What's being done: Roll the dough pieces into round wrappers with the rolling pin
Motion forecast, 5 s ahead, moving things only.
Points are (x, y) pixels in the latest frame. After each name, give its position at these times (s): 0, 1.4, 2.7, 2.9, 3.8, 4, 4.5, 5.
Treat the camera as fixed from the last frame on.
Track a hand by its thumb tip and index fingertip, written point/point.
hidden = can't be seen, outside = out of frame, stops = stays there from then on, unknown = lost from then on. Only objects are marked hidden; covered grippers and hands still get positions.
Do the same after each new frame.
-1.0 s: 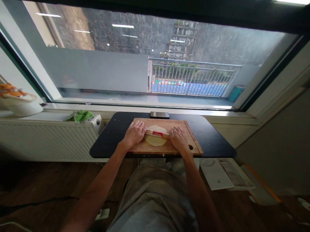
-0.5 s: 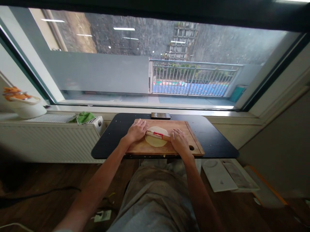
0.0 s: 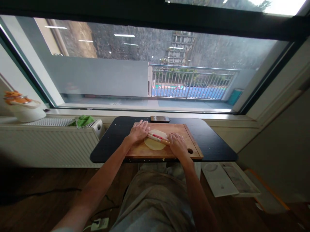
wooden rolling pin with red label: (157, 139) (155, 148) (155, 144) (155, 144) (154, 142) (154, 143) (153, 145) (154, 142)
right hand: (170, 139)/(167, 137) (172, 143)/(169, 139) (171, 136)/(167, 136) (172, 137)/(169, 133) (160, 142)/(164, 136) (159, 144)/(163, 137) (157, 146)/(161, 140) (157, 143)/(162, 141)

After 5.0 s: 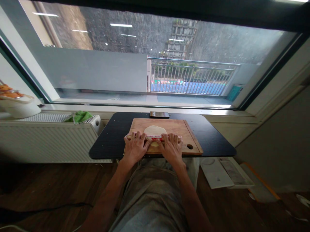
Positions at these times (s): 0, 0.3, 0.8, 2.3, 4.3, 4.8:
wooden rolling pin with red label: (154, 138) (153, 142) (154, 135) (154, 128) (154, 132) (154, 127)
left hand: (150, 140)/(146, 136) (149, 144)/(146, 138) (150, 136)/(148, 131) (153, 128)/(149, 125) (154, 135)/(153, 131) (156, 129)/(155, 127)
right hand: (158, 139)/(162, 137) (158, 143)/(162, 139) (159, 135)/(161, 130) (158, 127)/(160, 122) (157, 135)/(159, 126) (156, 126)/(158, 121)

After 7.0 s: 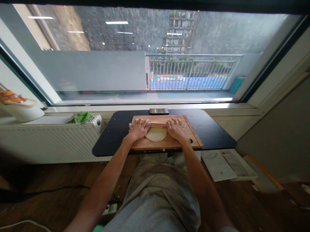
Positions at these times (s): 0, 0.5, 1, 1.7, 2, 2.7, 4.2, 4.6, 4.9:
wooden rolling pin with red label: (156, 126) (157, 131) (156, 128) (156, 136) (155, 129) (157, 135) (157, 137) stops
left hand: (149, 123)/(149, 121) (148, 135)/(150, 128) (151, 125)/(149, 119) (147, 139)/(149, 132) (150, 128)/(150, 123) (153, 137)/(152, 130) (154, 140)/(152, 132) (154, 137)/(152, 130) (152, 141)/(152, 132)
right hand: (168, 123)/(167, 121) (171, 131)/(167, 125) (166, 123)/(166, 121) (164, 132)/(165, 128) (162, 123)/(162, 124) (161, 136)/(163, 128) (163, 140)/(160, 131) (160, 137)/(159, 129) (160, 140)/(158, 132)

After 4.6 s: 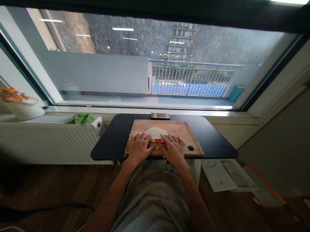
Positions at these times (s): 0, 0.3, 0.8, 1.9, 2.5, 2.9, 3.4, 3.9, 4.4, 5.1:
wooden rolling pin with red label: (156, 141) (156, 143) (157, 143) (156, 142) (156, 148) (157, 145) (157, 143) (157, 146) (157, 145) (155, 140)
left hand: (154, 143)/(152, 135) (152, 147)/(152, 137) (150, 145)/(152, 136) (153, 144)/(153, 135) (152, 148)/(152, 140) (151, 146)/(152, 136) (152, 142)/(153, 136) (153, 149)/(153, 141) (154, 148)/(153, 139) (156, 147)/(153, 136)
right hand: (160, 142)/(159, 135) (160, 146)/(159, 137) (160, 146)/(156, 137) (160, 143)/(157, 136) (162, 144)/(159, 145) (162, 140)/(159, 140) (163, 137)/(159, 137) (167, 142)/(161, 142) (165, 139)/(162, 138) (158, 128)/(156, 126)

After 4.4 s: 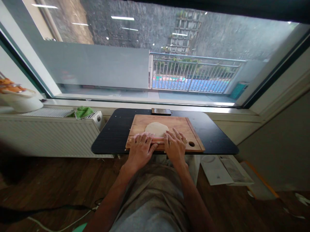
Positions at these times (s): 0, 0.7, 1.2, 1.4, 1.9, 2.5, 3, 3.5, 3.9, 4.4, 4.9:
wooden rolling pin with red label: (157, 140) (156, 135) (157, 138) (157, 138) (154, 133) (156, 137) (157, 139) (155, 134) (156, 138) (156, 139) (154, 135)
right hand: (166, 135)/(162, 134) (159, 123)/(157, 121) (164, 132)/(162, 130) (164, 131)/(163, 129) (157, 121)/(157, 121) (164, 129)/(162, 128) (164, 132)/(162, 130) (157, 124)/(155, 121) (160, 132)/(157, 132) (158, 132)/(156, 134) (151, 127)/(149, 127)

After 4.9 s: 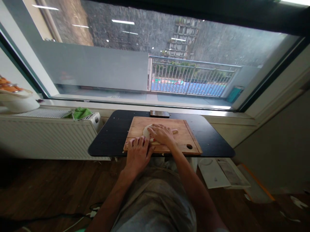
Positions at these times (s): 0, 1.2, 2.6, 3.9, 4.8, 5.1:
right hand: (149, 129)/(148, 130) (151, 136)/(149, 137) (148, 133)/(147, 132) (158, 131)/(157, 132) (161, 131)/(160, 133) (161, 136)/(162, 134)

